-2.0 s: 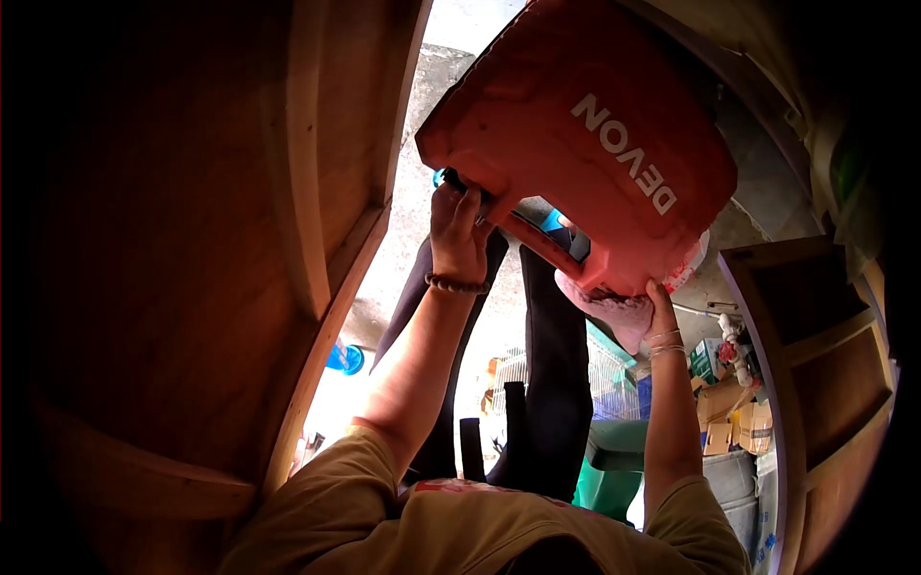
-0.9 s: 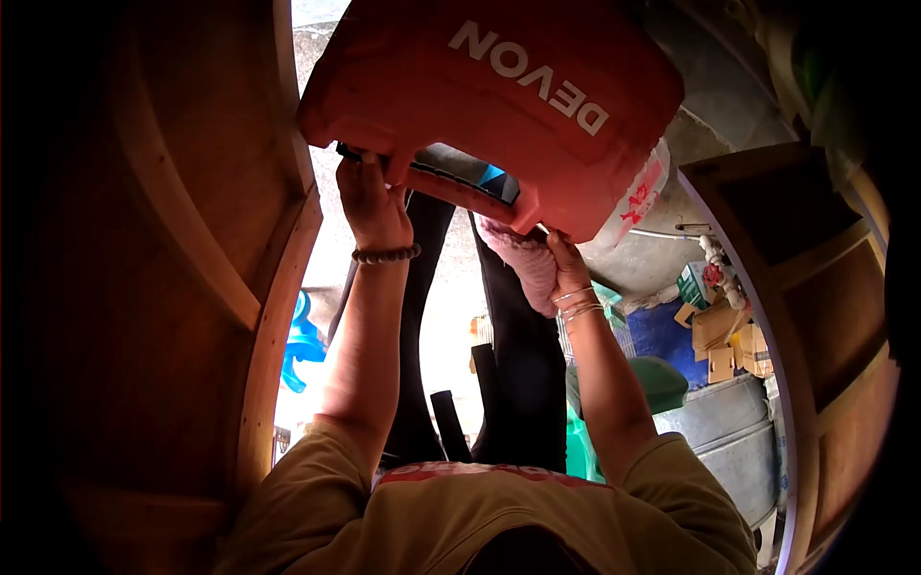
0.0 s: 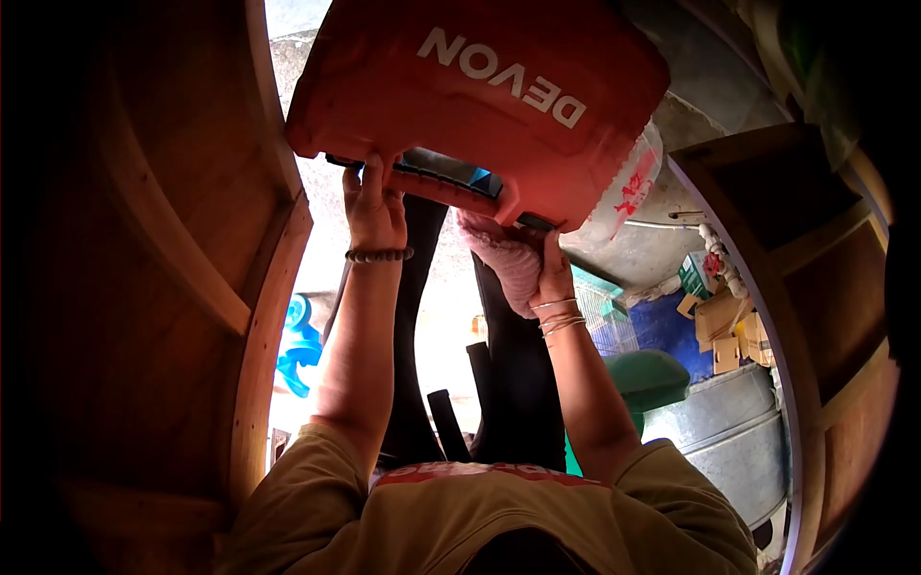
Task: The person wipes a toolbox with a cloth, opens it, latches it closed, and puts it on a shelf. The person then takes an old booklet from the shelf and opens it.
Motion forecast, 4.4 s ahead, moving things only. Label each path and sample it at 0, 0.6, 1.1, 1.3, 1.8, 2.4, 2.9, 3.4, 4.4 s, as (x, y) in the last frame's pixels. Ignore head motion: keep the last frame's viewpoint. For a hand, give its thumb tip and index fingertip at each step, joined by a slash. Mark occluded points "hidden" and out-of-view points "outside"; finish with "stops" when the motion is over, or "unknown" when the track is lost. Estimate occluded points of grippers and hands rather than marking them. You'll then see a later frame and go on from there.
pink cloth: (509, 260) (506, 258) (506, 254) (507, 254) (507, 254) (512, 255) (508, 255) (529, 238) (576, 265)
left hand: (369, 159)/(366, 141) (377, 157)/(366, 143) (378, 158)/(366, 143) (380, 155)/(367, 141) (378, 158)/(366, 141) (382, 161)/(369, 144) (381, 161)/(371, 144) (388, 163)/(382, 143) (347, 182)/(367, 160)
right hand: (552, 230)/(522, 224) (549, 230)/(525, 217) (553, 227)/(533, 214) (556, 225)/(536, 215) (538, 229)/(536, 213) (535, 217)/(538, 207) (522, 223)/(529, 213) (551, 202)/(562, 185) (606, 223)/(599, 219)

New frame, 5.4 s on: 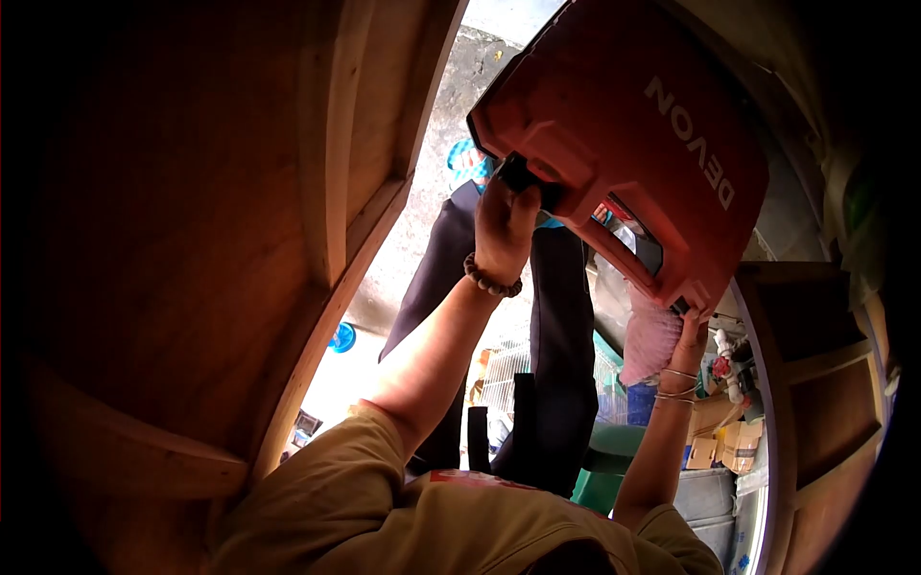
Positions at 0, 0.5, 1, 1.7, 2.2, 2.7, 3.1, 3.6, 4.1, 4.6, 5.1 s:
red DEVON toolbox: (629, 151) (630, 149) (625, 152) (636, 145) (627, 145) (627, 151) (624, 149) (646, 142) (638, 145) stops
pink cloth: (649, 339) (648, 338) (649, 334) (569, 277) (559, 250) (569, 263) (573, 262) (606, 264) (589, 262) (582, 260) (578, 255)
left hand: (534, 187)/(536, 194) (522, 196)/(529, 173) (523, 192)/(521, 165) (521, 182)/(509, 157) (520, 196)/(505, 156) (527, 199)/(525, 156) (532, 209)/(528, 173) (540, 217)/(530, 170) (519, 200)/(517, 180) (532, 196)/(527, 168) (543, 191)/(534, 165)
right hand: (696, 310)/(693, 292) (693, 309)/(692, 292) (694, 307)/(693, 290) (596, 268)/(619, 233) (590, 239)/(597, 219) (600, 252)/(609, 221) (601, 252)/(611, 224) (633, 252)/(647, 221) (619, 252)/(631, 235) (606, 251)/(621, 231) (601, 247)/(612, 224)

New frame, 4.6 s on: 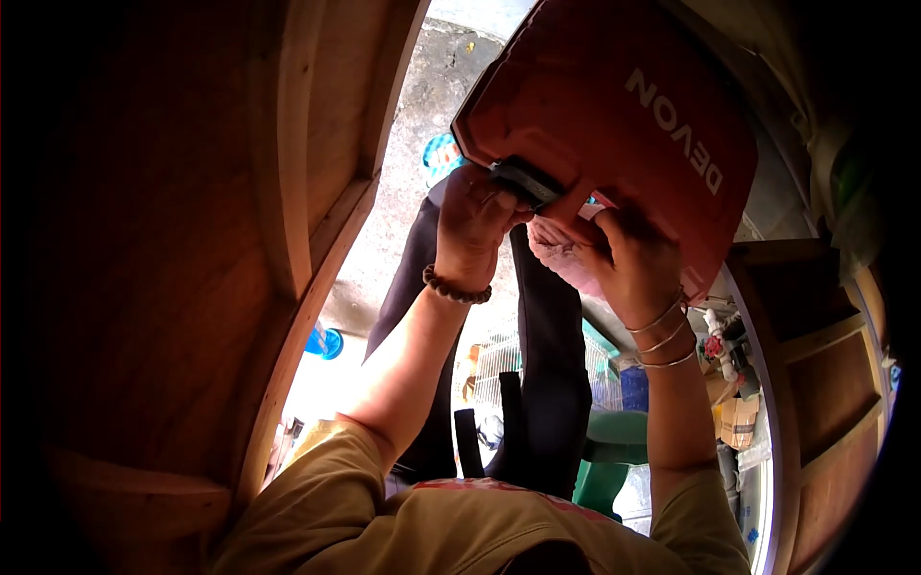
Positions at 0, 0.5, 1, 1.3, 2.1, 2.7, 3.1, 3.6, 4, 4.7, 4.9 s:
pink cloth: (563, 254) (558, 250) (584, 271) (554, 315) (639, 327) (650, 327) (654, 329) (654, 328) (637, 320) (651, 319) (636, 322)
left hand: (506, 194)/(500, 164) (518, 188)/(507, 160) (500, 190)/(497, 162) (494, 187)/(497, 159) (502, 180)/(502, 153) (504, 179)/(502, 152) (491, 186)/(524, 145) (479, 166)/(525, 136) (479, 173)/(522, 142) (530, 169)/(544, 147) (520, 163)/(519, 133)
right hand: (587, 243)/(601, 222) (581, 240)/(591, 216) (567, 280)/(577, 259) (564, 336)/(572, 319) (685, 299)/(669, 286) (709, 305)/(682, 274) (712, 297)/(687, 269) (709, 300)/(678, 276) (673, 286)/(656, 274) (703, 290)/(667, 256) (685, 292)/(655, 269)

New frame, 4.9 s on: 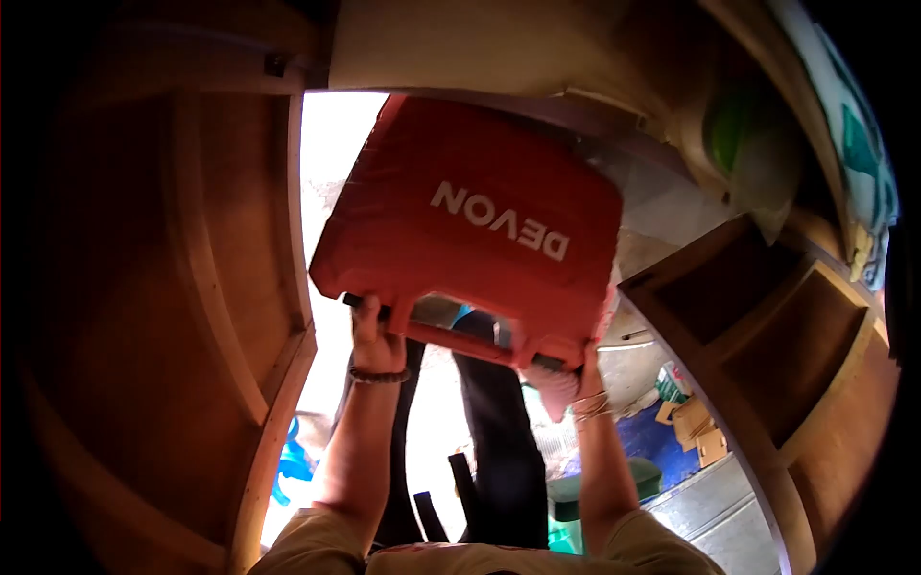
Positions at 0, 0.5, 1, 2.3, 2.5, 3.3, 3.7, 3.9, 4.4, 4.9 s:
red DEVON toolbox: (469, 230) (474, 294) (489, 184) (495, 21) stops
pink cloth: (554, 387) (551, 456) (610, 427) (547, 222) (498, 366) (427, 458) (424, 449) (422, 449) stops
left hand: (369, 299)/(373, 272) (365, 373)/(351, 340) (290, 336)/(296, 270) (474, 227)/(464, 203) (496, 371)/(492, 331) (423, 492)/(407, 467) (421, 487)/(406, 460) (419, 485)/(404, 456) stops
right hand: (590, 342)/(562, 332) (601, 410)/(569, 389) (683, 367)/(647, 331) (578, 215)/(556, 212) (482, 345)/(474, 329) (679, 95)/(677, 91) (672, 63)/(659, 58) (665, 53)/(652, 48) (655, 63)/(651, 62) (734, 101)/(749, 84)

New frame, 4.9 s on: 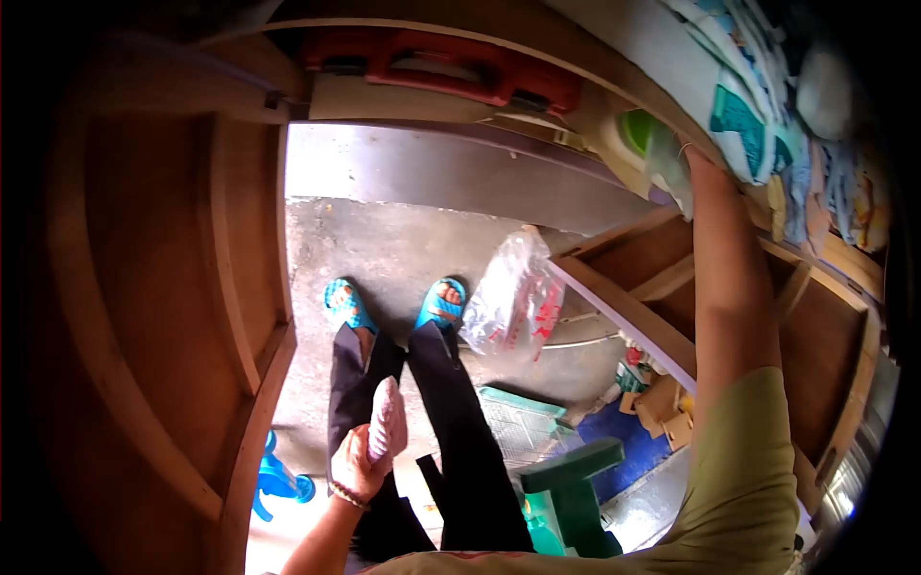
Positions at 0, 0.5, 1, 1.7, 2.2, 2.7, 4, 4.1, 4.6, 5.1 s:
pink cloth: (386, 418) (393, 447) (419, 543) outside hidden hidden hidden hidden hidden hidden
old brown booklet: hidden (594, 166) (504, 421) outside hidden hidden hidden hidden hidden hidden
left hand: (386, 453)/(372, 430) (390, 485)/(382, 461) (399, 564)/(402, 545) outside unknown
right hand: (650, 107)/(665, 90) (585, 229)/(583, 230) (625, 401)/(617, 391) outside unknown

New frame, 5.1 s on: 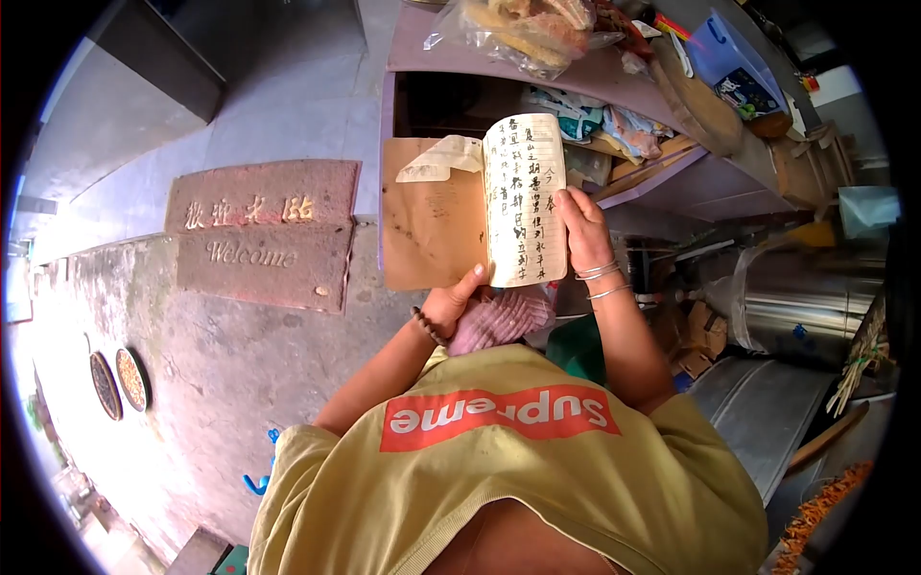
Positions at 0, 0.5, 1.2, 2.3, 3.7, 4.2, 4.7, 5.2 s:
pink cloth: (498, 322) (490, 323) (487, 325) (468, 314) (474, 312) (469, 313) stops
old brown booklet: (482, 207) (479, 211) (470, 215) (447, 201) (440, 203) (438, 205) (438, 204) (429, 208)
left hand: (484, 267)/(491, 271) (480, 279)/(480, 272) (475, 287)/(475, 285) (441, 273)/(443, 272) (452, 273)/(471, 267) (447, 275)/(467, 269) stops
right hand: (561, 194)/(547, 197) (559, 197)/(550, 203) (547, 195)/(540, 202) (556, 167)/(562, 131) (530, 158)/(521, 106) (517, 158)/(506, 106) unknown

